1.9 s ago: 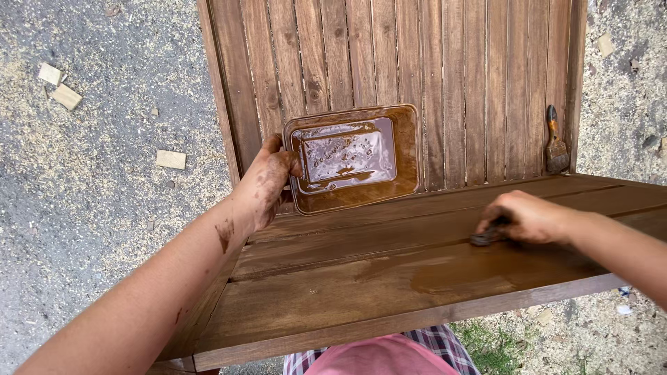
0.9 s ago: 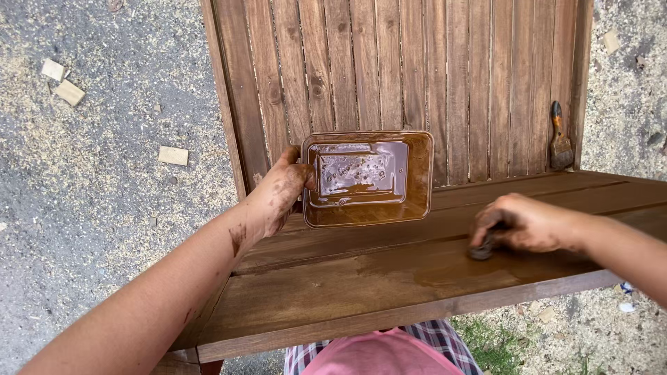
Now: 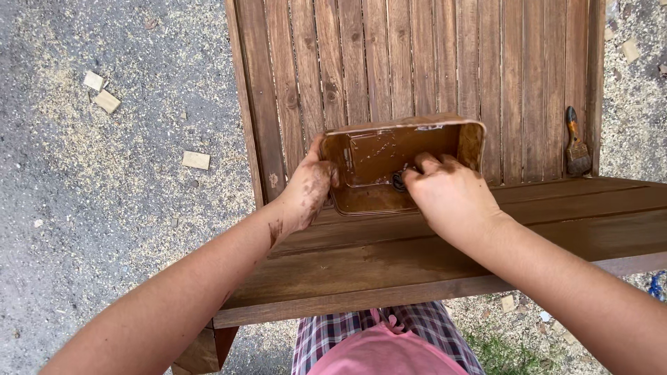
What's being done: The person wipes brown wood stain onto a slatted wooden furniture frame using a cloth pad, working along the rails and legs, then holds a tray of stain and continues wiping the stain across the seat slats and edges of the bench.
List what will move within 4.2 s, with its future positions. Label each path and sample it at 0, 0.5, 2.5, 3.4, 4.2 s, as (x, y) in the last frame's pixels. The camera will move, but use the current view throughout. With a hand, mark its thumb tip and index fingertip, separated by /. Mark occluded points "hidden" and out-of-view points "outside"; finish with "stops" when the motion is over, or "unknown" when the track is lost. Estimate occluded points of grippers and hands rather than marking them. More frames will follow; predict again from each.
rectangular plastic stain tray: (396, 162) (393, 177) (348, 153) (299, 147) (255, 164)
stained cloth pad: (401, 179) (460, 249) (477, 229) (420, 245) (337, 251)
left hand: (331, 174)/(318, 141) (330, 183)/(315, 148) (290, 176)/(267, 138) (237, 181)/(234, 133) (199, 195)/(199, 158)
right hand: (439, 196)/(423, 179) (471, 244)/(447, 242) (491, 210)/(483, 226) (427, 248)/(407, 246) (353, 245)/(336, 243)

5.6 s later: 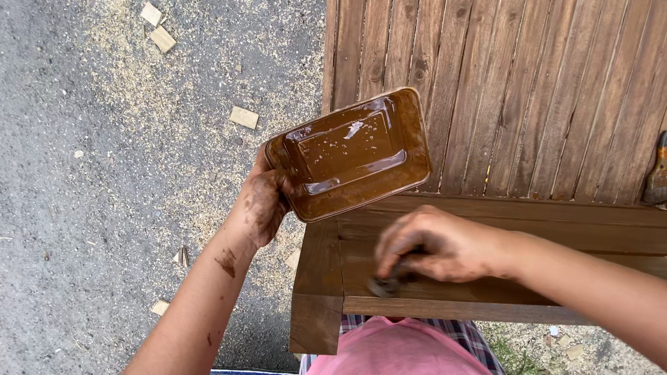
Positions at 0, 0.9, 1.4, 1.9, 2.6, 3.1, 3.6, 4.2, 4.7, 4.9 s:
rectangular plastic stain tray: (349, 153) (350, 155) (343, 151) (350, 155) (341, 149) (364, 173) (359, 157) (345, 148) (344, 147) (329, 144)
stained cloth pad: (386, 283) (390, 280) (410, 255) (418, 255) (440, 271) (519, 287) (550, 304) (449, 293) (403, 248) (432, 253)
left hand: (291, 187)/(292, 139) (290, 180)/(282, 142) (285, 180)/(281, 137) (294, 179)/(297, 140) (289, 180)/(287, 139) (303, 192)/(296, 149) (301, 182)/(304, 134) (285, 172)/(272, 131) (288, 170)/(266, 135) (279, 172)/(271, 125)
right hand: (411, 269)/(389, 276) (413, 269)/(394, 265) (419, 245)/(403, 245) (423, 247)/(406, 246) (451, 263)/(433, 268) (517, 280)/(496, 285) (550, 295)/(526, 299) (473, 276)/(448, 286) (427, 240)/(414, 241) (454, 247)/(441, 242)

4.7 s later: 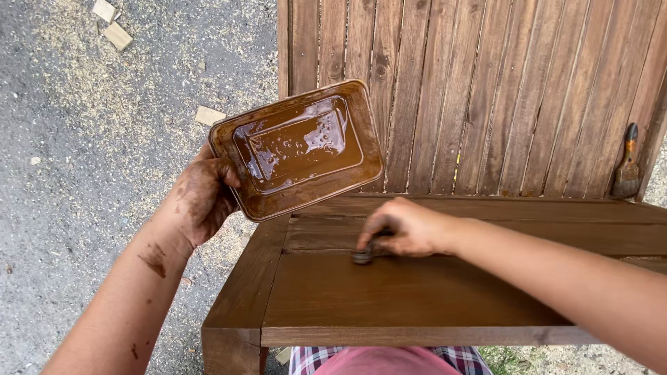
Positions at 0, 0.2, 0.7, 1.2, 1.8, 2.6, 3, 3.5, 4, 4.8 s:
rectangular plastic stain tray: (297, 149) (280, 146) (278, 143) (262, 139) (272, 141) (276, 147) (303, 159) (319, 153) (284, 148) (282, 152)
stained cloth pad: (364, 254) (395, 258) (337, 264) (259, 277) (267, 251) (309, 251) (343, 191) (343, 201) (310, 243) (410, 224)
left hand: (232, 176)/(213, 139) (221, 178)/(215, 128) (222, 178)/(222, 138) (206, 178)/(192, 142) (211, 176)/(202, 145) (226, 185)/(224, 146) (253, 178)/(236, 153) (269, 176)/(255, 140) (240, 183)/(231, 143) (237, 181)/(228, 148)
right hand: (389, 245)/(375, 246) (418, 250)/(404, 246) (354, 251)/(333, 255) (285, 271)/(262, 267) (289, 247)/(273, 243) (329, 238)/(312, 242) (365, 187)/(344, 182) (369, 196)/(347, 190) (330, 231)/(319, 231) (417, 221)/(410, 218)

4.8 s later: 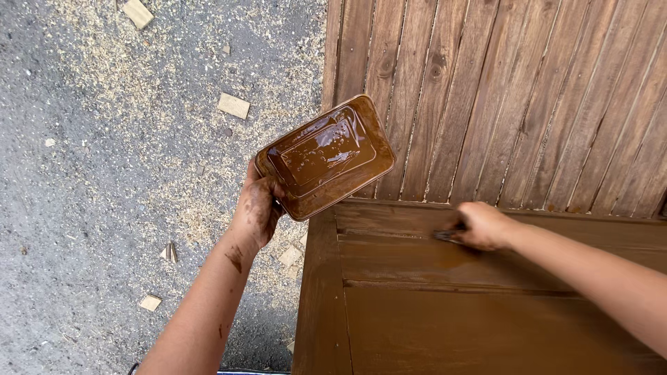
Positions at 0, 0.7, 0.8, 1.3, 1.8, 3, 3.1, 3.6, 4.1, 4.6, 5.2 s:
rectangular plastic stain tray: (325, 157) (316, 154) (317, 153) (318, 154) (317, 153) (347, 152) (345, 154) (358, 149) (396, 148) (414, 145) (435, 142)
stained cloth pad: (447, 234) (374, 244) (358, 241) (358, 237) (336, 228) (442, 259) (370, 246) (552, 257) (538, 279) (425, 262) (503, 253)
left hand: (279, 188)/(267, 150) (270, 191)/(255, 152) (271, 187)/(258, 148) (270, 191)/(254, 156) (267, 188)/(257, 149) (291, 169)/(281, 130) (287, 172)/(280, 133) (299, 171)/(289, 123) (338, 172)/(334, 118) (359, 175)/(358, 113) (377, 167)/(348, 113)
right hand: (456, 232)/(446, 228) (381, 237)/(369, 236) (368, 240)/(355, 233) (367, 238)/(354, 232) (357, 227)/(338, 225) (456, 254)/(440, 252) (392, 237)/(381, 239) (559, 253)/(542, 248) (565, 277)/(538, 272) (452, 255)/(439, 256) (521, 254)/(502, 246)

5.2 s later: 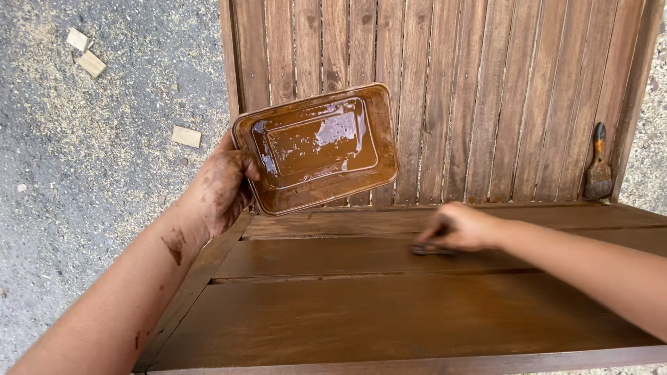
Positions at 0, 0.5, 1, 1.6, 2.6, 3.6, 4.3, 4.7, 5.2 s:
rectangular plastic stain tray: (317, 148) (328, 149) (377, 152) (417, 144) (499, 133) (487, 133) (486, 138) (506, 131) (533, 140)
stained cloth pad: (424, 248) (613, 247) (469, 243) (432, 233) (588, 218) (646, 224) (636, 229) (533, 251) (561, 253)
left hand: (254, 175)/(235, 130) (265, 168)/(252, 121) (314, 163)/(297, 119) (368, 166)/(343, 127) (448, 155)/(423, 114) (430, 151)/(405, 107) (432, 157)/(405, 109) (454, 157)/(430, 108) (490, 167)/(469, 116)
right hand: (440, 247)/(423, 241) (609, 243)/(606, 232) (486, 250)/(479, 239) (457, 232)/(449, 220) (604, 207)/(586, 207) (646, 230)/(643, 222) (649, 233)/(636, 226) (557, 249)/(549, 245) (597, 255)/(582, 246)

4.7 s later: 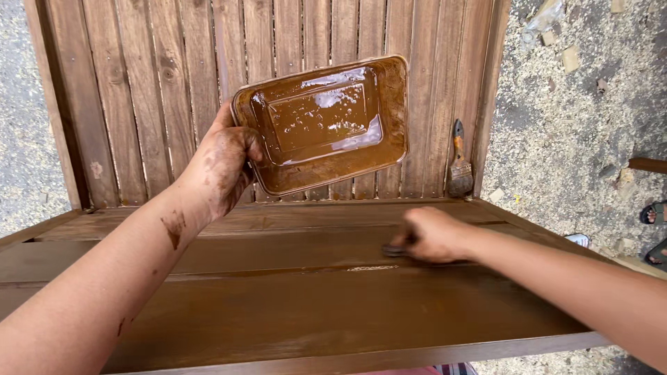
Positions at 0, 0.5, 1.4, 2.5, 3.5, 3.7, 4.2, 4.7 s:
rectangular plastic stain tray: (322, 124) (351, 134) (380, 132) (402, 140) (299, 120) (284, 111) (284, 108) (260, 99)
stained cloth pad: (395, 249) (416, 251) (514, 228) (474, 240) (520, 232) (378, 231) (526, 292) (264, 293)
left hand: (254, 150)/(241, 97) (294, 162)/(284, 106) (321, 158)/(309, 109) (348, 167)/(328, 116) (238, 163)/(240, 114) (221, 158)/(220, 105) (211, 155)/(202, 131) (180, 152)/(176, 138)
right hand: (415, 247)/(411, 243) (446, 253)/(436, 244) (519, 235)/(511, 227) (497, 242)/(485, 236) (509, 237)/(517, 230) (394, 237)/(394, 227) (551, 278)/(520, 284) (292, 284)/(272, 288)

